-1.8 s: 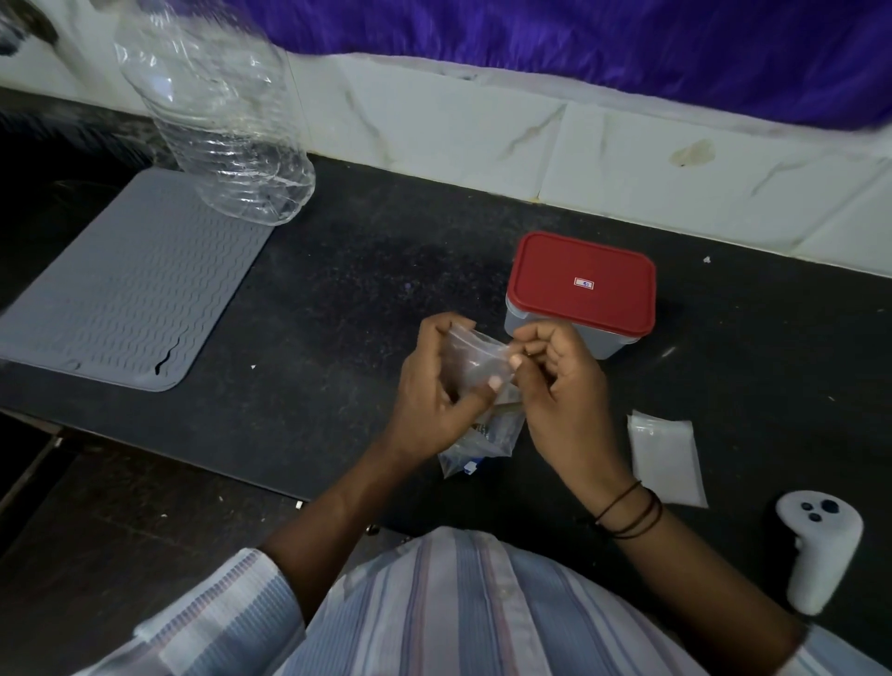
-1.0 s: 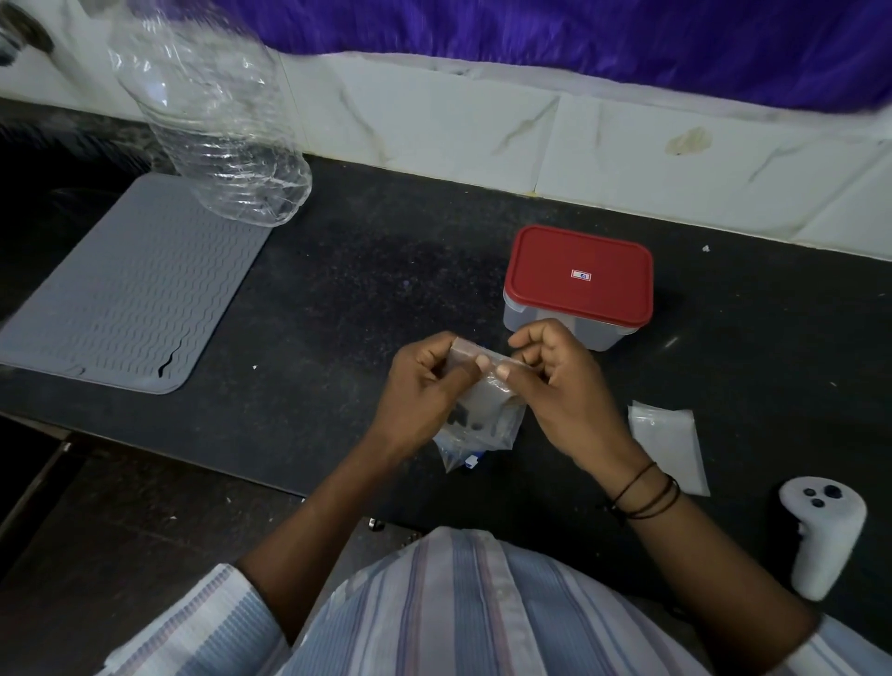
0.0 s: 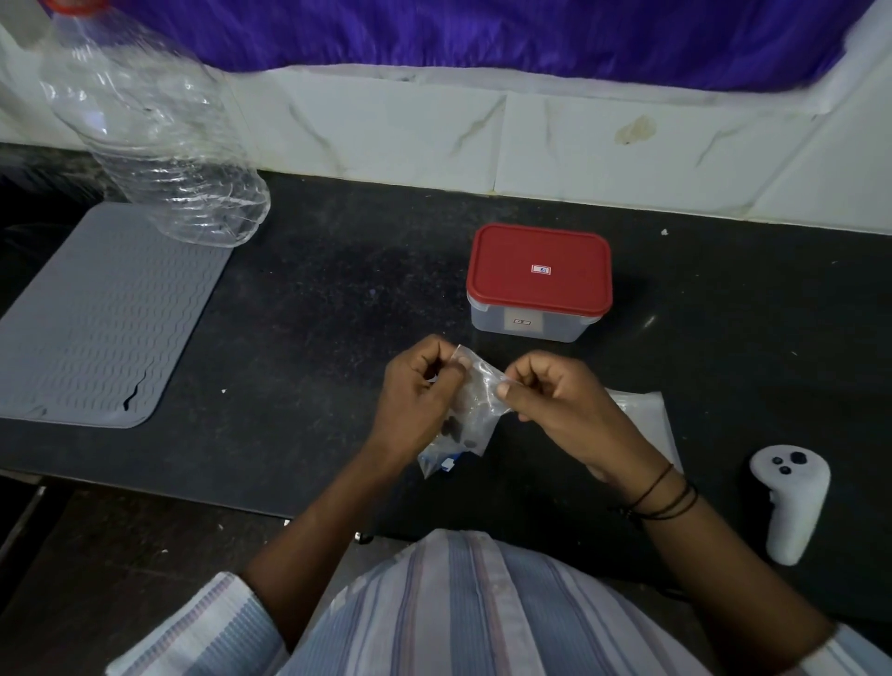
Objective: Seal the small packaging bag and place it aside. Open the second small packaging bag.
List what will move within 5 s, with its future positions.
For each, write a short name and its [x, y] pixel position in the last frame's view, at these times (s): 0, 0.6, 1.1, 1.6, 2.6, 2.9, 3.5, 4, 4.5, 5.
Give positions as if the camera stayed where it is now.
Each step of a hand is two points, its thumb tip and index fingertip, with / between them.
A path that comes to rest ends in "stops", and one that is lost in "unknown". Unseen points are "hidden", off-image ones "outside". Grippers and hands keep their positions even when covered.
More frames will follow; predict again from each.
small clear zip bag: [474, 400] [506, 427] [563, 421] [613, 447] [646, 458] [707, 397] [682, 369] [689, 373] stops
small clear zip bag: hidden hidden hidden hidden hidden hidden hidden [640, 433] [649, 419] [614, 360]
left hand: [456, 357]/[461, 374] [513, 385]/[517, 389] [553, 382]/[561, 392] [610, 406]/[627, 430] [640, 422]/[631, 440] [621, 421]/[624, 420] [616, 452]/[617, 426] [615, 444]/[616, 422] [625, 408]/[618, 389] [600, 374]/[606, 377]
right hand: [496, 386]/[499, 392] [539, 397]/[536, 399] [605, 402]/[615, 385] [668, 432]/[651, 448] [708, 432]/[693, 441] [771, 371]/[754, 380] [733, 343]/[723, 353] [654, 419]/[669, 427] [677, 406]/[673, 410] [613, 381]/[617, 389]

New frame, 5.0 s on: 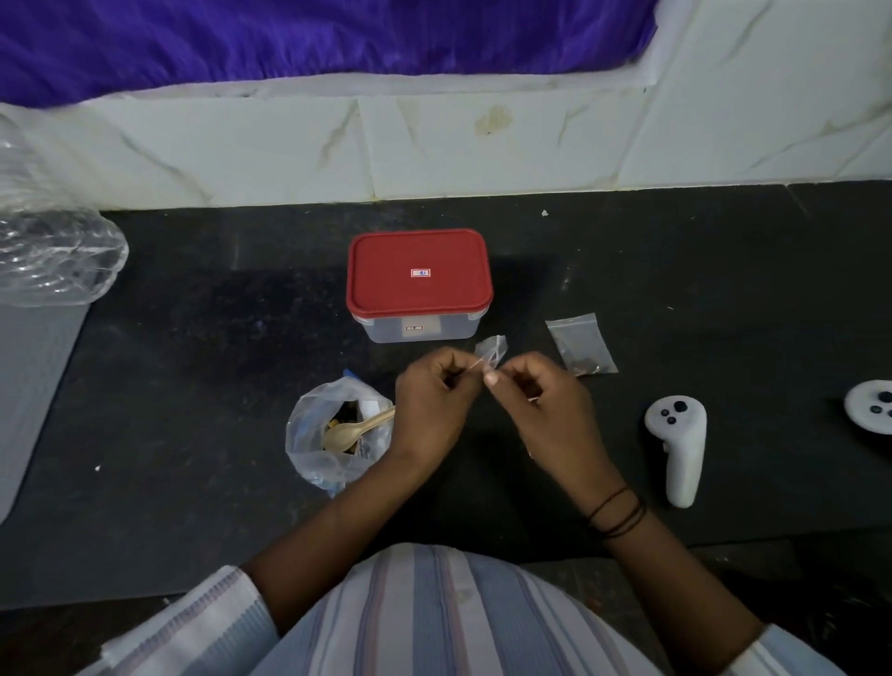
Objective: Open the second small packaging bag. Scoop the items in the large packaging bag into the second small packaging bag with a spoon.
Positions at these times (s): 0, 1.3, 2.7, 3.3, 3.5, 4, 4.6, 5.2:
small clear zip bag: [491, 354] [342, 420] [234, 444] [282, 428] [276, 425] [270, 425] [274, 431] [276, 432]
small wooden spoon: [361, 426] hidden [366, 426] [374, 414] [373, 414] [379, 407] [346, 393] [281, 428]
large plastic bag with blue zipper: [337, 433] [337, 433] [337, 433] [342, 443] [340, 440] [335, 436] [311, 456] [311, 456]
left hand: [483, 370]/[487, 372] [381, 437]/[354, 372] [258, 438]/[239, 425] [312, 428]/[283, 420] [319, 428]/[301, 420] [315, 426]/[296, 418] [311, 417]/[274, 407] [306, 418]/[272, 414]
right hand: [491, 376]/[498, 383] [355, 405]/[315, 413] [380, 430]/[393, 410] [382, 410]/[385, 413] [384, 410]/[382, 411] [396, 406]/[381, 407] [387, 380]/[364, 389] [300, 424]/[300, 430]

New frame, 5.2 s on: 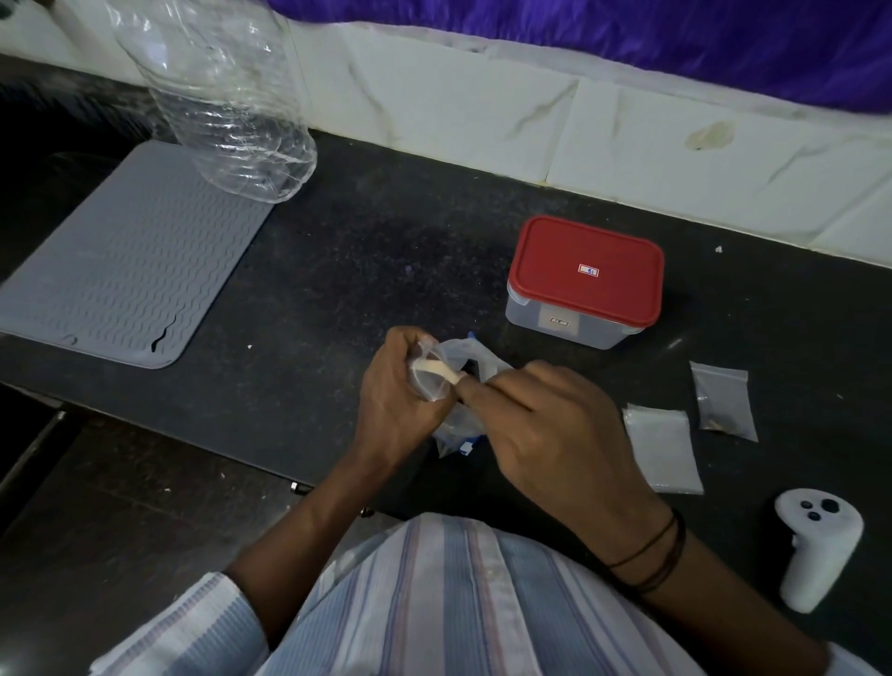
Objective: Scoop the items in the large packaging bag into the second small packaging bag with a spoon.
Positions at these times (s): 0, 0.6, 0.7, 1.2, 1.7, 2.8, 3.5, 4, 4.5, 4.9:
small clear zip bag: [429, 374] [416, 361] [416, 355] [417, 351] [421, 352] [444, 369] [417, 365] [416, 373] [418, 381] [422, 381]
small wooden spoon: [449, 372] [492, 377] [490, 375] [501, 375] [507, 374] [471, 375] [502, 386] [488, 390] [509, 401] [499, 403]
large plastic bag with blue zipper: [463, 411] [468, 399] [467, 398] [472, 393] [475, 390] [470, 409] [474, 394] [470, 398] [485, 398] [488, 395]
left hand: [459, 371]/[430, 356] [452, 380]/[426, 360] [450, 380]/[431, 360] [451, 380]/[439, 357] [450, 374]/[437, 355] [467, 371]/[444, 357] [461, 367]/[421, 354] [449, 396]/[424, 373] [452, 407]/[429, 383] [452, 404]/[431, 381]
right hand: [494, 377]/[476, 381] [511, 384]/[516, 404] [505, 385]/[511, 409] [523, 378]/[506, 377] [536, 382]/[521, 378] [488, 377]/[473, 376] [529, 371]/[521, 382] [501, 397]/[505, 407] [537, 392]/[519, 400] [524, 397]/[516, 410]

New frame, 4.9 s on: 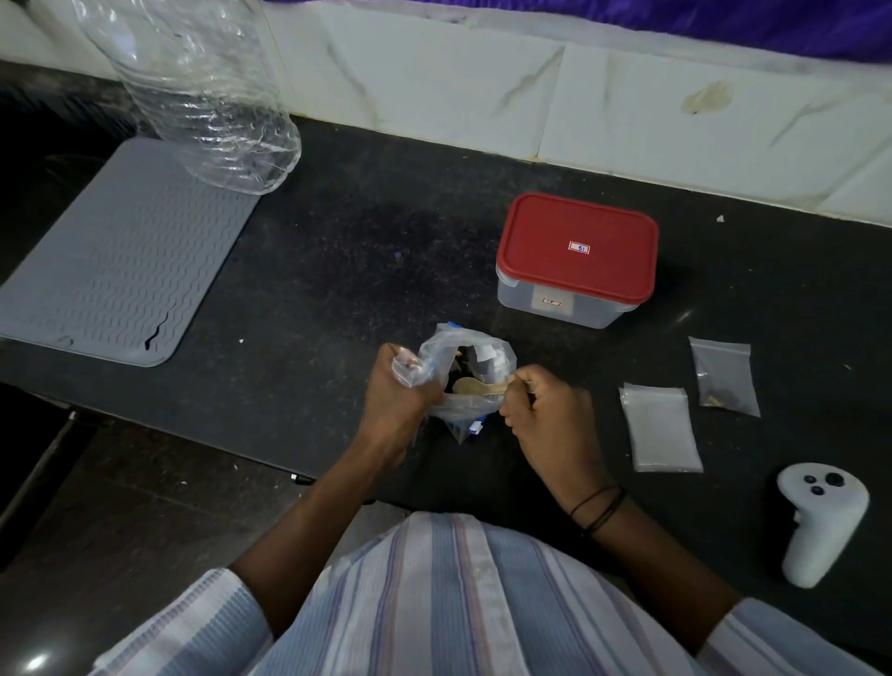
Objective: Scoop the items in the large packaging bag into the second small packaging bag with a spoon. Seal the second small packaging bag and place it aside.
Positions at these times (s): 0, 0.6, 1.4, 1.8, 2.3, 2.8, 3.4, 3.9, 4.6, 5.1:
small clear zip bag: [410, 368] [404, 372] [402, 367] [424, 363] [416, 354] [409, 351] [463, 350] [498, 341] [574, 372] [732, 362]
small wooden spoon: [488, 387] [491, 384] [519, 355] [489, 355] [468, 338] [490, 372] hidden hidden [457, 374] [457, 374]
left hand: [440, 390]/[419, 368] [439, 393]/[415, 370] [443, 370]/[405, 349] [451, 366]/[421, 340] [450, 357]/[411, 334] [451, 346]/[403, 319] [484, 352]/[462, 312] [477, 306]/[485, 314] [574, 324]/[562, 351] [662, 376]/[656, 362]
right hand: [513, 381]/[506, 394] [518, 382]/[502, 384] [571, 354]/[551, 357] [521, 342]/[501, 353] [494, 354]/[478, 350] [498, 359]/[508, 327] [483, 338]/[485, 315] [525, 316]/[527, 296] [617, 349]/[598, 349] [799, 340]/[780, 342]

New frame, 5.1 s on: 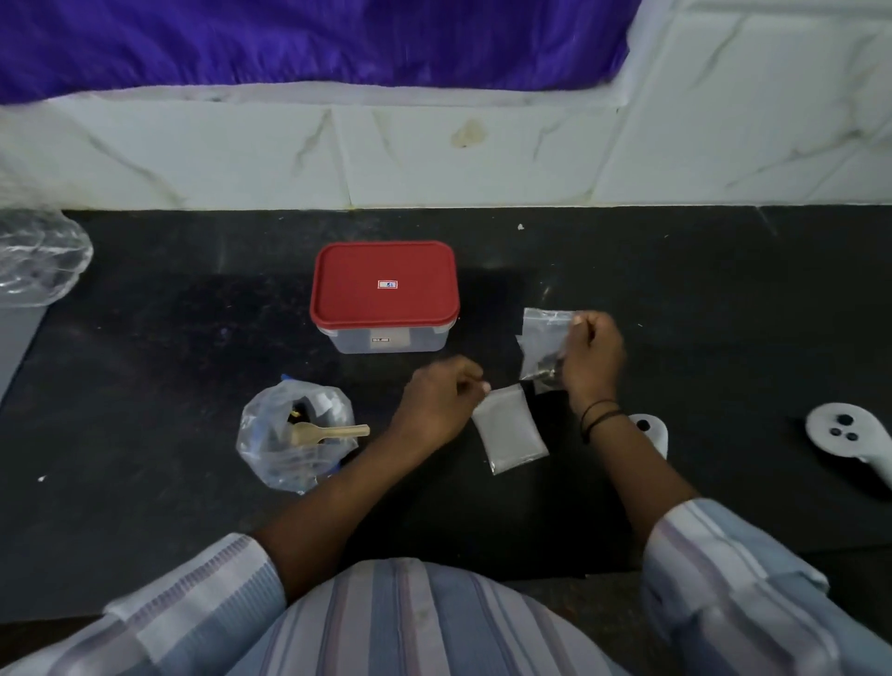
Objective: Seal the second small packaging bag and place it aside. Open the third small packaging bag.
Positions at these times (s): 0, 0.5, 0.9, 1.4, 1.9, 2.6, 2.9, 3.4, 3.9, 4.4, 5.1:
small clear zip bag: hidden [498, 424] [498, 426] [458, 367] [398, 368] [347, 368] [331, 383] [328, 389] [334, 395] [332, 399] [286, 419]
left hand: [484, 382]/[480, 370] [490, 414]/[475, 387] [474, 404]/[472, 398] [438, 370]/[432, 380] [392, 400]/[394, 390] [339, 390]/[347, 395] [337, 387]/[341, 395] [326, 395]/[339, 399] [321, 396]/[316, 414] [315, 397]/[304, 415] [326, 431]/[309, 380]
right hand: [582, 318]/[571, 323] [539, 358]/[546, 369] [522, 414]/[519, 416] [451, 360]/[453, 372] [397, 373]/[387, 387] [346, 399]/[348, 393] [334, 400]/[340, 396] [330, 396]/[338, 401] [354, 392]/[358, 406] [327, 394]/[359, 422] [261, 409]/[300, 438]

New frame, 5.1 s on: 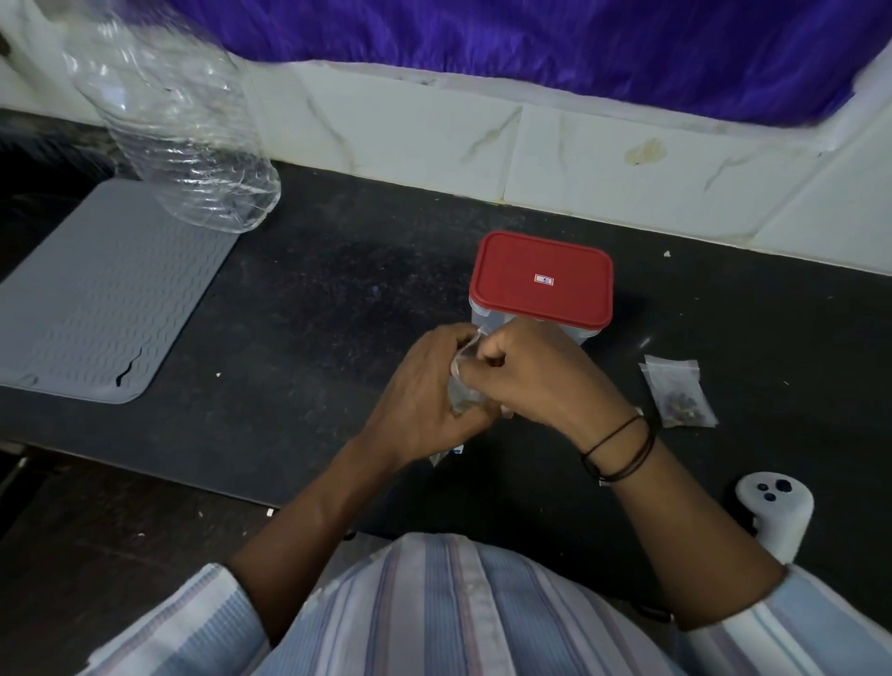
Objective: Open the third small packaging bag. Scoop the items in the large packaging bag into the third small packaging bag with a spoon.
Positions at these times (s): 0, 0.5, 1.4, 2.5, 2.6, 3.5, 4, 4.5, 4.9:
small clear zip bag: [467, 376] [438, 379] [404, 360] [382, 359] [383, 360] [392, 360] [383, 347] [419, 357] [414, 356]
small wooden spoon: hidden hidden [474, 399] [464, 405] [462, 405] [472, 400] [496, 372] [475, 358] [428, 369]
large plastic bag with blue zipper: [446, 450] [446, 450] [448, 402] [436, 398] [436, 397] [445, 397] [429, 413] stops
left hand: [498, 397]/[487, 348] [470, 380]/[457, 356] [434, 384]/[412, 358] [412, 393]/[413, 371] [414, 393]/[415, 371] [418, 383]/[402, 365] [415, 347]/[389, 338] [441, 359]/[423, 342] [440, 358]/[422, 345]
right hand: [453, 361]/[482, 396] [435, 374]/[434, 404] [489, 400]/[492, 403] [480, 408]/[482, 413] [478, 411]/[480, 416] [503, 402]/[493, 406] [541, 375]/[526, 381] [511, 353]/[498, 363] [439, 381]/[432, 372]

